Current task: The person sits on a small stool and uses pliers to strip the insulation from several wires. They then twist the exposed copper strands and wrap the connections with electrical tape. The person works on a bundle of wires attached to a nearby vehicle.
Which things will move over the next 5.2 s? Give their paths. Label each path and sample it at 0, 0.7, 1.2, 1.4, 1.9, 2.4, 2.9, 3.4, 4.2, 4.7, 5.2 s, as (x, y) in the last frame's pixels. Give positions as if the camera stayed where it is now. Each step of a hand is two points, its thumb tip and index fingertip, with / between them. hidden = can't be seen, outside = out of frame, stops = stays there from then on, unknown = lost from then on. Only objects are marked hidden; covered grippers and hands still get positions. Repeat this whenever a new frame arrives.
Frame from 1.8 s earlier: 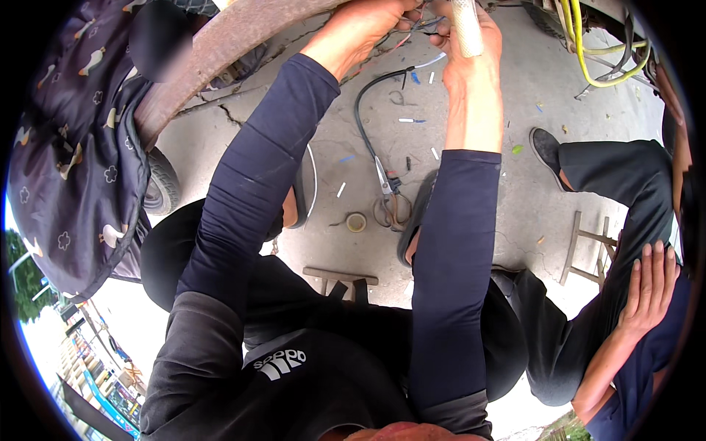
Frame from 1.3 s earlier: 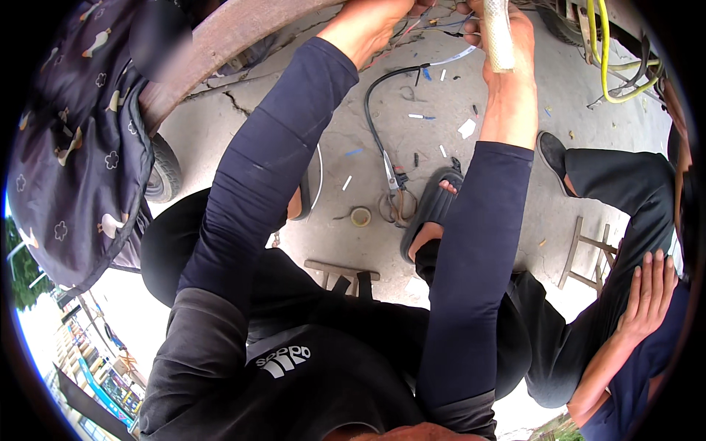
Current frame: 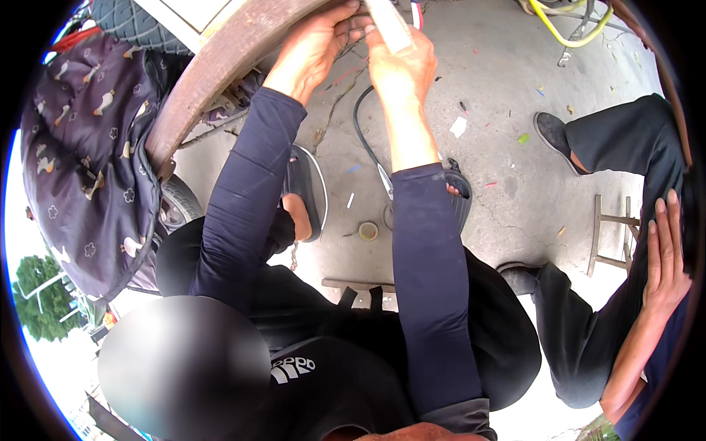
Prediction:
bundle of thin wires: (365, 20) (429, 22) (438, 23) (430, 19) (426, 9) outside (340, 19) (320, 44) (329, 40) (324, 32) (315, 28)
left hand: (349, 4)/(363, 1) (371, 1)/outside outside outside outside outside (321, 22)/(341, 24) (295, 25)/(311, 27) (308, 20)/(329, 28) (310, 25)/(325, 28) (305, 25)/(319, 23)
right hand: (375, 35)/(388, 32) (467, 26)/(460, 24) (463, 20)/(457, 22) (458, 4)/(452, 5) (448, 9)/(452, 7) outside (337, 23)/(337, 6) (323, 29)/(328, 15) (323, 20)/(330, 14) (312, 44)/(320, 42) (290, 52)/(303, 50)

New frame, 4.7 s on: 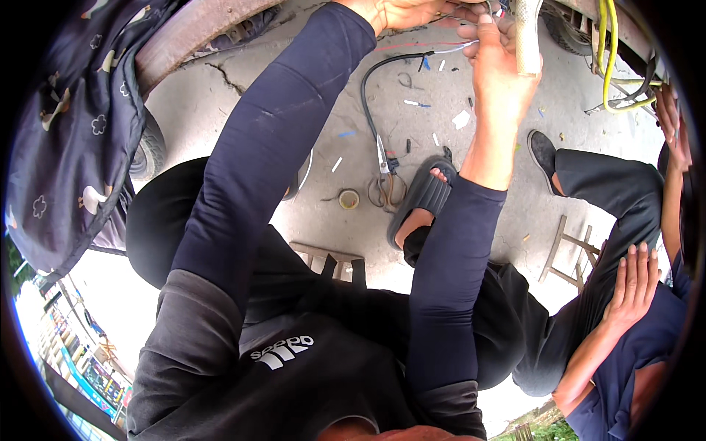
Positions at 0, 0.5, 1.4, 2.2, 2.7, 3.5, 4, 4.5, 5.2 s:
metal scissors: (385, 175) (385, 175) (385, 175) (385, 175) (385, 175) (380, 174) (385, 172) (390, 170) (482, 83)
bundle of thin wires: (491, 11) (492, 5) outside outside outside outside (504, 3) outside (569, 27)
left hand: outside/(485, 6) outside outside outside outside (445, 3)/(454, 16) (481, 4)/(483, 3) (491, 2)/(501, 1) (566, 40)/(569, 32)
right hand: (482, 17)/(478, 15) (464, 9)/(463, 13) (469, 4)/(459, 1) outside (468, 11)/(449, 25) (363, 206)/(376, 203) (380, 197)/(394, 191) (379, 186)/(403, 176) (533, 78)/(548, 77)

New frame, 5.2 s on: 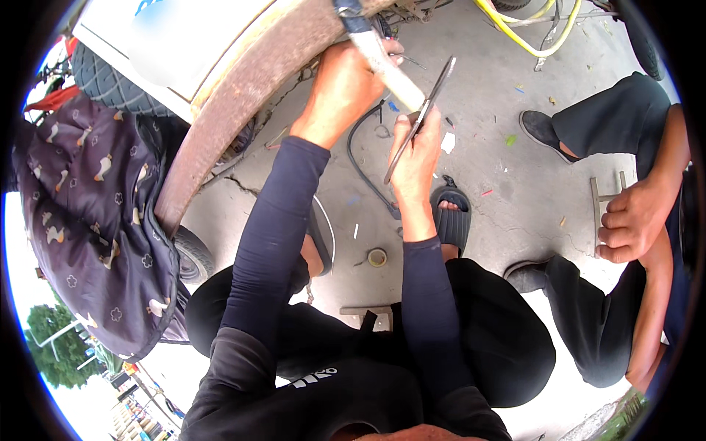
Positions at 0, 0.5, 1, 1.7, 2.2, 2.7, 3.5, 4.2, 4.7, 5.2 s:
metal scissors: (420, 118) (451, 52) (450, 37) (451, 42) (447, 38) (443, 38) (445, 41) (457, 26) (460, 19) (455, 15)
bundle of thin wires: (390, 46) (421, 24) (426, 14) (427, 11) (421, 4) (413, 7) (419, 6) (433, 1) (439, 8) (436, 12)
left hand: (395, 63)/(396, 49) (433, 31)/(427, 26) (435, 27)/(434, 17) (435, 28)/(436, 20) (432, 21)/(427, 20) (422, 23)/(421, 29) (432, 24)/(423, 26) (436, 12)/(433, 8) (438, 4)/(435, 9) (437, 2)/(434, 6)
right hand: (402, 121)/(423, 102) (426, 78)/(454, 60) (423, 70)/(446, 55) (424, 72)/(446, 57) (423, 67)/(439, 43) (419, 73)/(435, 47) (421, 71)/(435, 51) (430, 64)/(448, 29) (431, 53)/(451, 14) (430, 48)/(446, 13)

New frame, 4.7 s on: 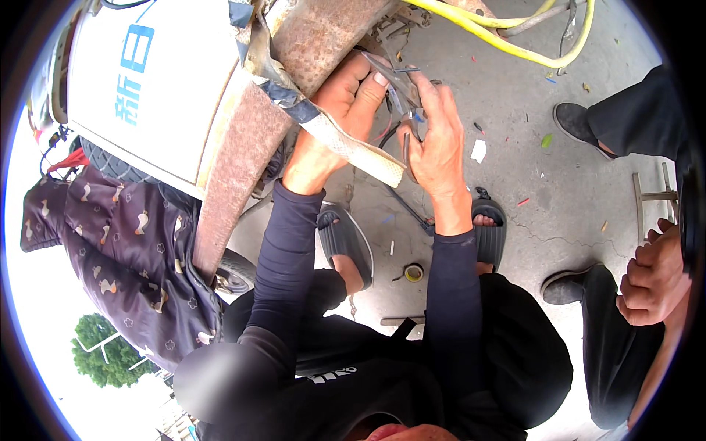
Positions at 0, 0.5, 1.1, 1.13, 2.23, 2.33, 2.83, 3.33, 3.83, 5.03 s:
metal scissors: (405, 107) (404, 98) (397, 104) (399, 104) (410, 100) (405, 106) (403, 122) (409, 114) (406, 113) (484, 134)
bundle of thin wires: (389, 75) (385, 84) (381, 89) (382, 89) (391, 91) (391, 89) (383, 88) (394, 91) (387, 88) (401, 88)
left hand: (383, 73)/(387, 73) (381, 71)/(385, 70) (372, 69)/(380, 65) (374, 69)/(383, 66) (388, 75)/(388, 82) (385, 72)/(389, 81) (378, 72)/(387, 79) (387, 71)/(394, 76) (381, 66)/(393, 71) (398, 78)/(398, 83)
right hand: (401, 125)/(414, 70) (400, 116)/(407, 69) (390, 134)/(405, 82) (386, 135)/(403, 83) (402, 139)/(417, 90) (388, 141)/(404, 90) (380, 148)/(383, 97) (392, 146)/(407, 94) (393, 151)/(379, 98) (471, 140)/(467, 119)

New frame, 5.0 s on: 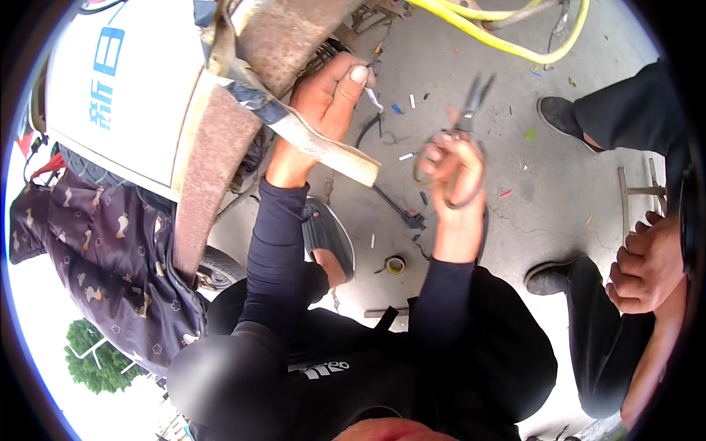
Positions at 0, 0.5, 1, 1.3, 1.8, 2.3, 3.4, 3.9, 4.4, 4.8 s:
metal scissors: (462, 130) (413, 97) (379, 131) (320, 193) (276, 219) (319, 238) (302, 216) stops
bundle of thin wires: (370, 86) (359, 97) (330, 124) (278, 185) (244, 201) (261, 206) (266, 207) (264, 204) stops
left hand: (365, 75)/(367, 80) (343, 120)/(357, 71) (311, 142)/(314, 105) (262, 198)/(267, 186) (243, 220)/(257, 209) (259, 227)/(266, 207) (265, 218)/(270, 205) stops
right hand: (448, 138)/(444, 114) (379, 86)/(396, 79) (347, 134)/(359, 111) (295, 188)/(300, 168) (255, 220)/(261, 198) (306, 245)/(323, 230) (308, 230)/(304, 212) (309, 230)/(303, 212) stops

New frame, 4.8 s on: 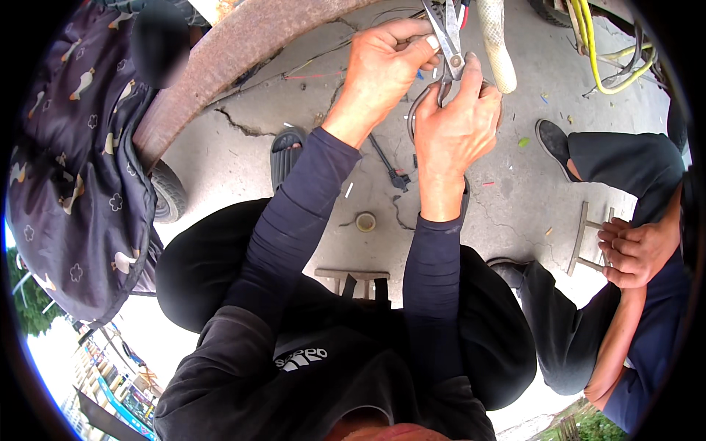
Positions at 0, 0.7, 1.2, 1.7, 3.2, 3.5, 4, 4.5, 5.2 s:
metal scissors: (455, 64) (454, 62) (452, 61) (451, 59) (455, 47) (456, 46) (454, 47) (455, 45) (452, 42)
bundle of thin wires: (447, 22) (443, 23) (442, 19) (442, 19) (443, 18) (444, 16) (439, 20) (436, 22) (432, 20)
left hand: (437, 41)/(442, 31) (436, 42)/(441, 32) (433, 39)/(439, 32) (432, 42)/(437, 29) (431, 38)/(441, 35) (434, 42)/(440, 34) (433, 41)/(439, 29) (425, 43)/(437, 32) (422, 42)/(436, 33)
right hand: (440, 88)/(469, 59) (439, 83)/(468, 54) (438, 80)/(466, 53) (439, 79)/(462, 53) (444, 68)/(472, 33) (444, 70)/(473, 34) (439, 66)/(467, 34) (444, 65)/(466, 29) (438, 56)/(464, 23)

